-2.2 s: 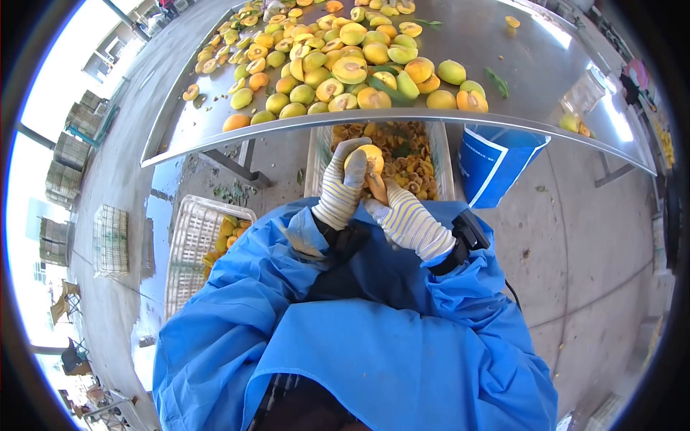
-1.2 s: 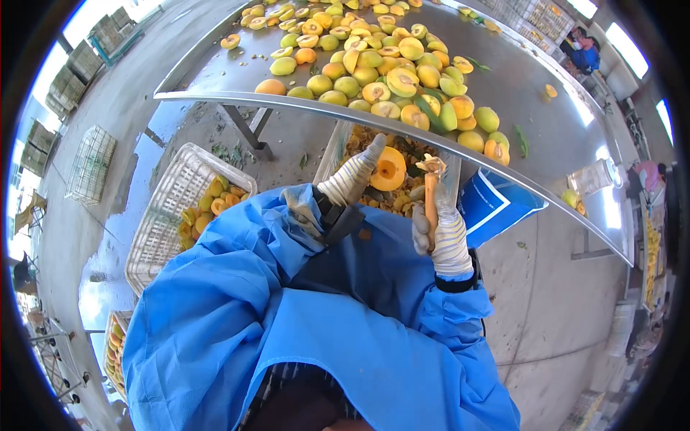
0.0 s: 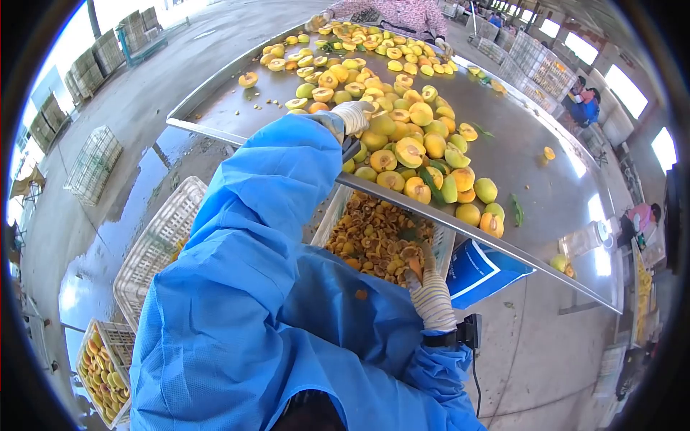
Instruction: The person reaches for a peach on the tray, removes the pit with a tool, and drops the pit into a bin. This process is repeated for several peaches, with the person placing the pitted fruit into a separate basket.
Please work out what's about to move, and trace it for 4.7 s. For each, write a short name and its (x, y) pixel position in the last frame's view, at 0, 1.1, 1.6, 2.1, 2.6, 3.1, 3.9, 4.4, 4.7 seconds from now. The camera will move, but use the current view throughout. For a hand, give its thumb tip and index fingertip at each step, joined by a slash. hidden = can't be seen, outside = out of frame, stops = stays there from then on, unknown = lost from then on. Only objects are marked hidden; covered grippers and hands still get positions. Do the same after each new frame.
wooden-handled pitting tool: (415, 265) (406, 262) (401, 266) (404, 275) (407, 275) (423, 273) (419, 269) (400, 270) (395, 268)
yellow peach half: (370, 109) (404, 245) (408, 253) (410, 250) (398, 239) hidden hidden hidden hidden
yellow-green peach half: hidden hidden hidden hidden hidden hidden (379, 117) (390, 252) (385, 249)
left hand: (366, 125)/(373, 113) (396, 223)/(408, 225) (404, 232)/(415, 234) (402, 227)/(418, 232) (393, 213)/(409, 222) (272, 221)/(274, 206) (386, 118)/(381, 110) (391, 219)/(400, 242) (385, 219)/(393, 229)
right hand: (412, 274)/(427, 245) (396, 267)/(408, 268) (399, 269)/(387, 281) (418, 266)/(399, 283) (424, 268)/(400, 285) (418, 281)/(429, 253) (411, 276)/(421, 266) (391, 280)/(404, 266) (387, 280)/(398, 270)

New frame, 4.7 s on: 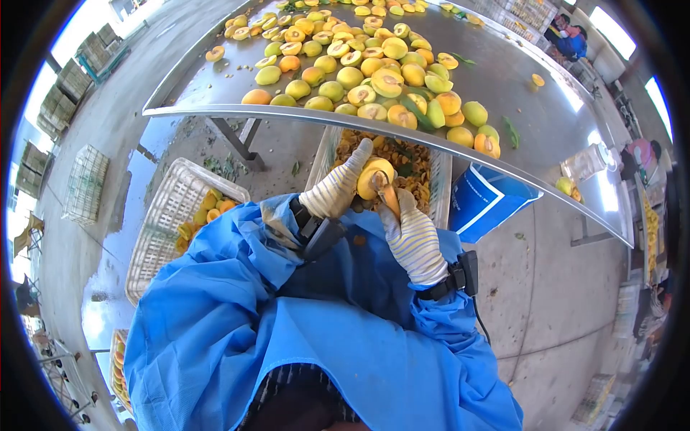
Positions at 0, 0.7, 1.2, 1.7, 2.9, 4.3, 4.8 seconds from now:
wooden-handled pitting tool: (389, 196) (393, 197) (382, 202) (383, 206) (419, 175) hidden (389, 185)
orange peach half: (256, 98) (256, 98) (256, 98) (256, 98) (256, 98) (256, 84) (351, 161)
left hand: (368, 144)/(381, 158) (368, 151)/(385, 179) (375, 154)/(391, 173) (381, 152)/(393, 171) (363, 138)/(392, 156) (260, 92)/(254, 79) (326, 126)/(357, 130)
right hand: (383, 210)/(393, 198) (384, 209)/(386, 210) (385, 208)/(378, 227) (395, 199)/(380, 223) (437, 174)/(407, 185) (410, 209)/(416, 188) (379, 195)/(389, 189)

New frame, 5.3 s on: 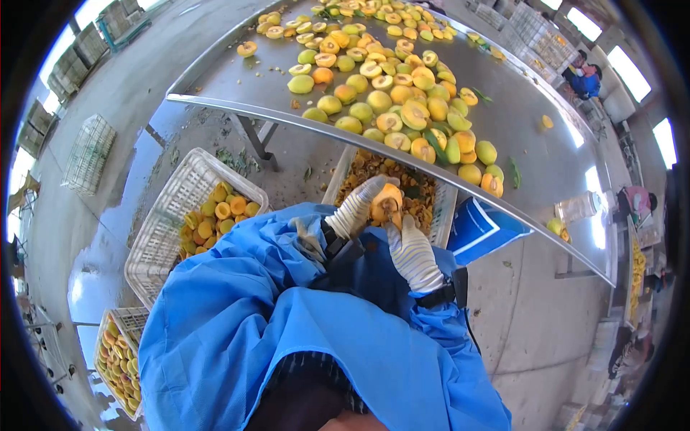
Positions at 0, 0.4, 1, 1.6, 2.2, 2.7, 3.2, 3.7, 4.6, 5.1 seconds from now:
wooden-handled pitting tool: (395, 219) (392, 213) (414, 212) (397, 224) (394, 233) (388, 231) (424, 224) (427, 225) (414, 219) (405, 218)
orange peach half: (386, 201) (386, 195) (392, 193) (389, 210) (389, 216) (394, 211) (381, 200) hidden hidden hidden
small yellow-green peach half: (329, 105) (329, 105) (329, 105) (329, 105) (329, 105) (329, 105) (329, 105) (329, 105) (333, 96) (389, 198)
left hand: (377, 176)/(396, 183) (379, 181)/(394, 180) (380, 179)/(399, 177) (385, 183)/(401, 197) (386, 184)/(396, 200) (386, 182)/(406, 200) (373, 171)/(392, 188) (247, 182)/(243, 166) (344, 92)/(347, 78) (386, 175)/(401, 183)
right hand: (388, 226)/(400, 226) (385, 216)/(383, 223) (410, 218)/(406, 226) (390, 229)/(405, 228) (390, 235)/(390, 250) (399, 223)/(382, 241) (441, 217)/(415, 229) (420, 231)/(425, 229) (407, 228)/(416, 220) (399, 225)/(408, 222)

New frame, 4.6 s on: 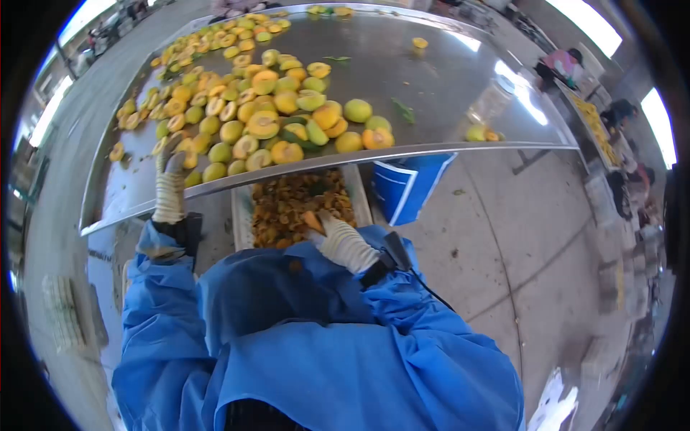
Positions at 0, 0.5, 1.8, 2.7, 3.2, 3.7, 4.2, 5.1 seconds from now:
wooden-handled pitting tool: (313, 221) (294, 229) (293, 237) (292, 242) (288, 248) (286, 253) (287, 253) (293, 254)
small yellow-green peach half: (185, 157) (277, 217) (285, 226) (286, 224) (288, 229) (285, 229) (286, 225) (282, 229)
left hand: (181, 153)/(180, 138) (249, 204)/(273, 200) (268, 210)/(280, 206) (268, 207)/(287, 213) (279, 212)/(291, 224) (275, 209)/(293, 222) (265, 208)/(290, 215) (269, 235)/(291, 214)
right hand: (309, 234)/(317, 220) (290, 240)/(301, 231) (291, 248)/(302, 238) (286, 250)/(297, 256) (286, 254)/(296, 269) (292, 242)/(289, 265) (292, 242)/(289, 265) (301, 239)/(297, 266)

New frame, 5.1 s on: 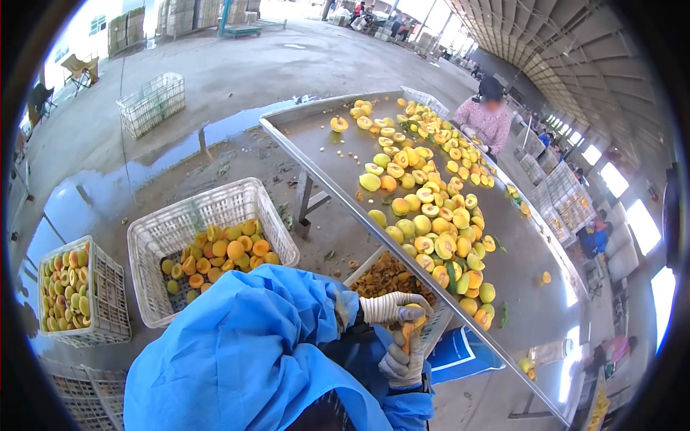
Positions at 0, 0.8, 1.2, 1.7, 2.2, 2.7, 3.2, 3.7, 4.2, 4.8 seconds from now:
wooden-handled pitting tool: (408, 334) (416, 334) (432, 330) (415, 329) (416, 330) (422, 319) (403, 321) (407, 321) (404, 330) (401, 335)
yellow peach half: hidden hidden hidden hidden (420, 207) (412, 284) (407, 306) (411, 309) (405, 316) (407, 316)
left hand: (423, 314)/(430, 315) (419, 291)/(431, 300) (348, 244)/(352, 234) (391, 193)/(396, 180) (412, 213)/(413, 203) (415, 262)/(421, 272) (413, 287)/(416, 301) (418, 295)/(417, 305) (416, 303)/(410, 314) (420, 303)/(414, 312)
right hand: (421, 332)/(403, 342) (430, 332)/(411, 340) (427, 330)/(421, 333) (407, 331)/(408, 332) (409, 330)/(406, 332) (413, 322)/(415, 323) (396, 326)/(404, 328) (404, 324)/(392, 334) (406, 331)/(390, 345) (409, 330)/(391, 342)

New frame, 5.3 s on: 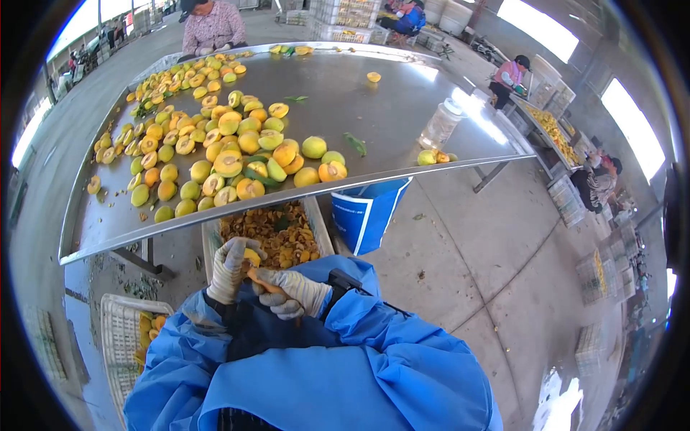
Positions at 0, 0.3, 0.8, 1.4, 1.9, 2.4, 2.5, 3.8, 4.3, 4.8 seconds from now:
wooden-handled pitting tool: (262, 282) (255, 282) (254, 274) (285, 265) (268, 272) (257, 274) (256, 273) (284, 255) (276, 256) (263, 258)
yellow peach half: (249, 259) (248, 260) (249, 259) (275, 242) (262, 254) (247, 255) (248, 252) hidden hidden hidden
yellow-green peach half: (169, 172) (169, 172) (169, 172) (169, 172) (169, 172) (169, 172) (169, 172) hidden (162, 171) (243, 249)
left hand: (241, 242)/(256, 245) (236, 238)/(258, 247) (239, 237)/(255, 247) (264, 222)/(276, 226) (251, 238)/(266, 239) (231, 232)/(260, 242) (231, 232)/(259, 241) (179, 171)/(167, 165) (160, 172)/(163, 154) (224, 230)/(245, 227)
right hand: (259, 268)/(261, 291) (252, 273)/(257, 294) (251, 273)/(260, 295) (285, 253)/(282, 277) (268, 270)/(270, 291) (260, 259)/(257, 283) (259, 259)/(256, 282) (286, 263)/(282, 243) (273, 264)/(277, 251) (261, 268)/(271, 261)

